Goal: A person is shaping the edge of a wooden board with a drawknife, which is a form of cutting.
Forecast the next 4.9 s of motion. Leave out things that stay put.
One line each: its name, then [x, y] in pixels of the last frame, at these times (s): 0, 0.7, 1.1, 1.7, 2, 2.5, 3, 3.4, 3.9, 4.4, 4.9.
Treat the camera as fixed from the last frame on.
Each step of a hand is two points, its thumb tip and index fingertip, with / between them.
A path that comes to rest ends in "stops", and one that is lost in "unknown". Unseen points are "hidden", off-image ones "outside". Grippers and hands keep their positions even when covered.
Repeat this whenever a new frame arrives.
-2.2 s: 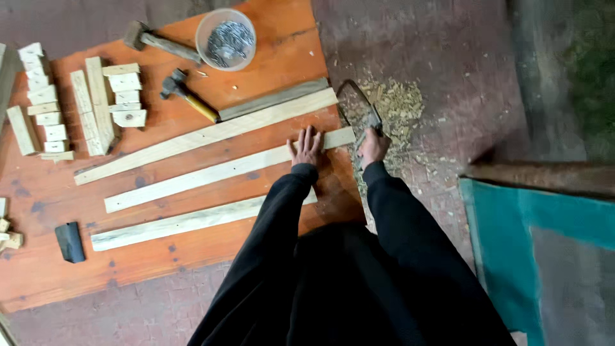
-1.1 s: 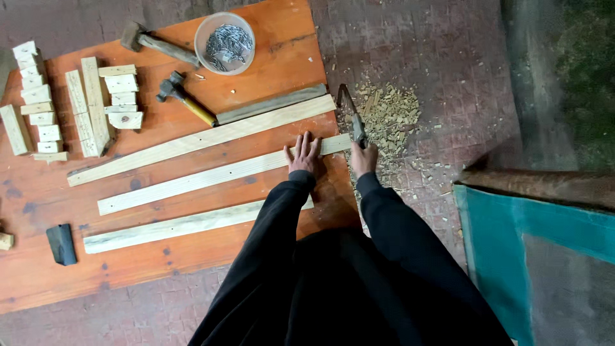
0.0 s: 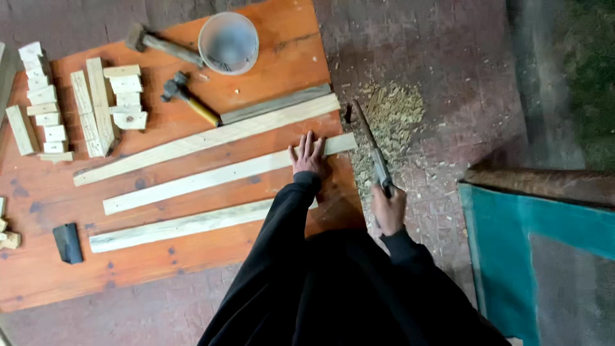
metal-framed hacksaw: [373, 146] [369, 139] [363, 120] [377, 122] [367, 134] [369, 135] [368, 127] [363, 131] [371, 145] [370, 116] [382, 142]
right hand: [373, 189]/[372, 204] [364, 175]/[368, 184] [364, 151]/[365, 158] [373, 148]/[377, 158] [365, 167]/[364, 178] [364, 171]/[365, 181] [367, 162]/[369, 173] [361, 168]/[365, 181] [369, 184]/[369, 196] [365, 147]/[368, 158] [378, 174]/[381, 180]

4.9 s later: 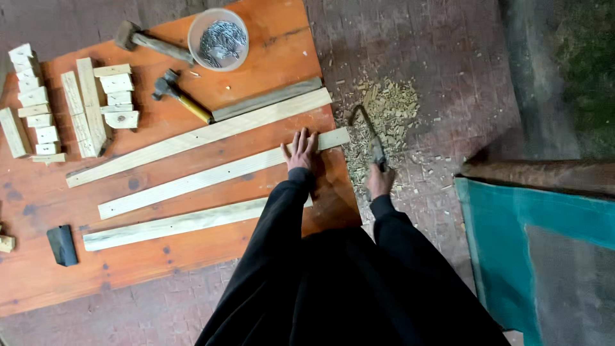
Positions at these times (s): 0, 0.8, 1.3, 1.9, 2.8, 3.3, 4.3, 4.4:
metal-framed hacksaw: [373, 135] [376, 154] [378, 157] [383, 162] [387, 168] [381, 156] stops
pale wooden slat: [224, 173] [214, 161] stops
shorter wooden slat with grey streaks: [198, 220] [198, 220] [198, 220] [202, 222] [236, 201] [247, 199] [246, 190] [245, 189]
left hand: [319, 152]/[315, 133] [311, 141]/[306, 120] [303, 149]/[296, 129] [270, 216]/[260, 194] [303, 170]/[297, 168] [304, 170]/[306, 160] [321, 175]/[317, 158] [321, 175]/[316, 158]
right hand: [370, 167]/[373, 172] [381, 188]/[383, 202] [385, 192]/[387, 206] [391, 192]/[395, 205] [390, 202]/[395, 217] [383, 194]/[387, 211] [376, 198]/[381, 215] [376, 198]/[383, 218]

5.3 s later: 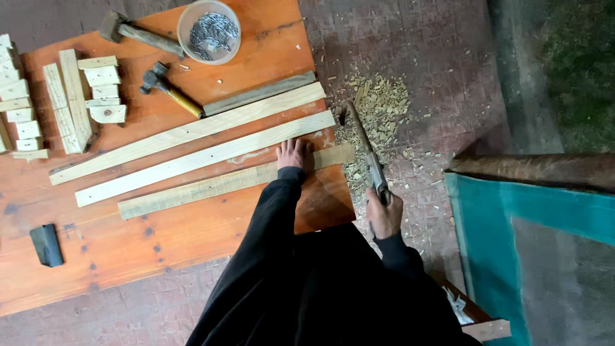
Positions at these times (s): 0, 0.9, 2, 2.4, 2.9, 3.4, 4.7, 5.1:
metal-framed hacksaw: [368, 149] [352, 109] [354, 110] [357, 109] [363, 107] [358, 123] [349, 105] [355, 125]
left hand: [313, 146]/[301, 146] [321, 154]/[304, 146] [325, 172]/[317, 151] [327, 167]/[329, 152] [325, 165]/[330, 147] [324, 166]/[330, 149] [326, 162]/[328, 146] [326, 162]/[322, 148]
right hand: [369, 188]/[373, 209] [349, 144]/[352, 151] [352, 142]/[357, 152] [354, 148]/[357, 157] [359, 136]/[367, 150] [358, 157]/[361, 166] [347, 139]/[349, 149] [353, 167]/[358, 179]

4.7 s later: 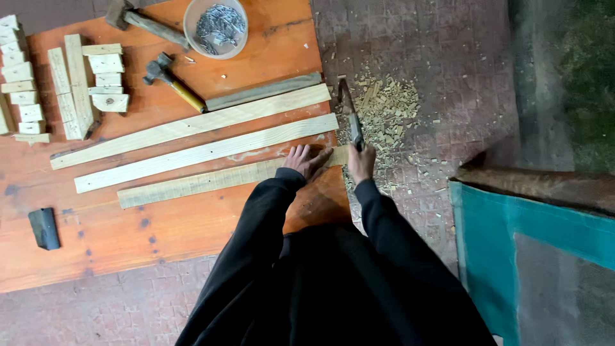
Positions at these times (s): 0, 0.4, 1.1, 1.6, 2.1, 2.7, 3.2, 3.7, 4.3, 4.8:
metal-framed hacksaw: [352, 112] [356, 134] [364, 137] [359, 138] [362, 142] [363, 136] [364, 136] [357, 109] [369, 110] [373, 156]
right hand: [348, 147]/[349, 158] [351, 177]/[355, 190] [361, 177]/[363, 193] [361, 179]/[361, 194] [362, 187]/[364, 203] [365, 171]/[366, 194] [377, 166]/[371, 193] [366, 129]/[360, 154] [383, 130]/[373, 153] [389, 193]/[381, 227]

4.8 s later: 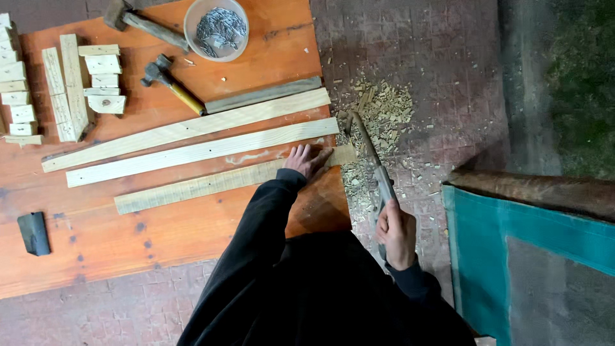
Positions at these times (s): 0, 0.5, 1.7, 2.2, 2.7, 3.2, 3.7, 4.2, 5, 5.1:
metal-framed hacksaw: [376, 160] [355, 114] [382, 166] [382, 162] [352, 132] [364, 154] [354, 111] [369, 115] [355, 109] [354, 108]
right hand: [392, 196]/[383, 229] [364, 127]/[361, 151] [397, 204]/[387, 236] [397, 199]/[387, 232] [358, 153]/[358, 180] [373, 183]/[370, 215] [359, 121]/[355, 145] [377, 129]/[365, 153] [361, 124]/[356, 147] [359, 126]/[355, 150]

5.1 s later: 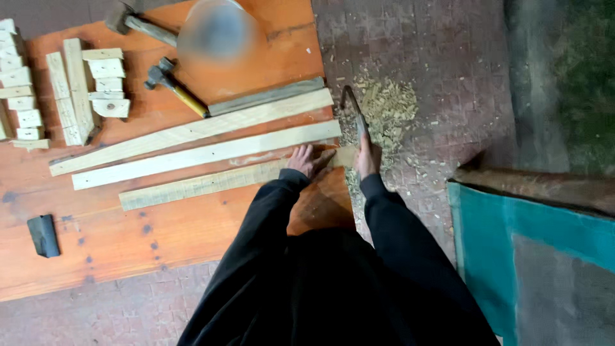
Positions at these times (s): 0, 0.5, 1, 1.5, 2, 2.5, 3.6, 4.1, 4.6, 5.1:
metal-framed hacksaw: [357, 112] [370, 141] [369, 131] [372, 125] [373, 131] [384, 172] [387, 182] [381, 161] [371, 133] [395, 185]
left hand: [328, 166]/[334, 151] [329, 171]/[332, 154] [330, 173]/[333, 158] [333, 171]/[334, 156] [332, 174]/[334, 158] [330, 173]/[334, 156] [326, 175]/[321, 152] stops
right hand: [363, 131]/[358, 154] [379, 166]/[373, 191] [378, 150]/[370, 177] [385, 133]/[376, 153] [381, 148]/[371, 174] [390, 206]/[388, 235] [387, 219]/[389, 234] [379, 194]/[377, 212] [363, 164]/[362, 178] [389, 227]/[395, 246]

